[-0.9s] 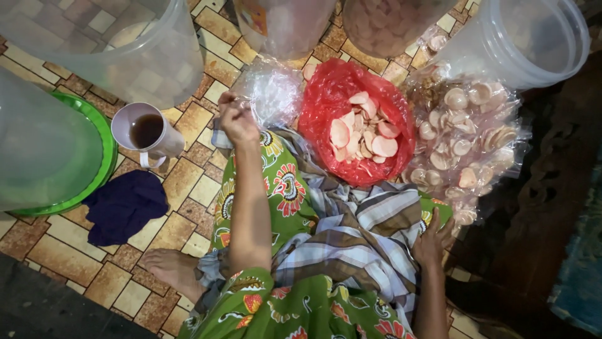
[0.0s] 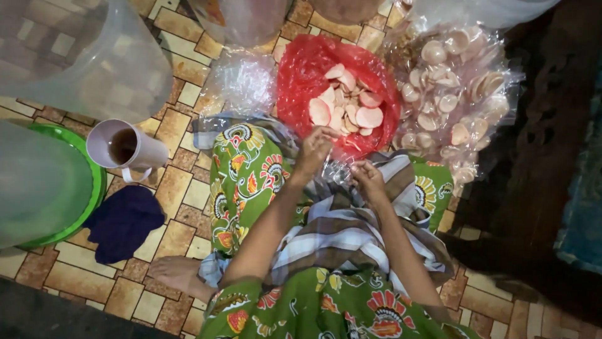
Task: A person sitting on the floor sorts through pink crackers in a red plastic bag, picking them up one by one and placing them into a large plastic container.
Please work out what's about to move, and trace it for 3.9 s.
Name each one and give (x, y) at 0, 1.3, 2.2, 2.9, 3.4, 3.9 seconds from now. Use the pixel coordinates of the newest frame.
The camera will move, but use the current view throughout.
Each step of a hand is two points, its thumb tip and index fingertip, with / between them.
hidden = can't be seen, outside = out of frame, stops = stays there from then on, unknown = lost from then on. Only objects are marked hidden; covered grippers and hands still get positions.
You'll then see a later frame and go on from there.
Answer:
small clear plastic bag: (336, 168) (328, 172) (334, 159) (336, 159) (341, 153) (346, 159)
left hand: (331, 148)/(338, 134) (338, 148)/(332, 121) (327, 142)/(324, 139) (327, 134)/(327, 130) (348, 164)/(340, 158) (346, 157)/(338, 157)
right hand: (352, 168)/(353, 164) (376, 157)/(358, 156) (361, 161)/(360, 162) (349, 163)/(348, 159) (343, 169)/(345, 165) (350, 162)/(353, 162)

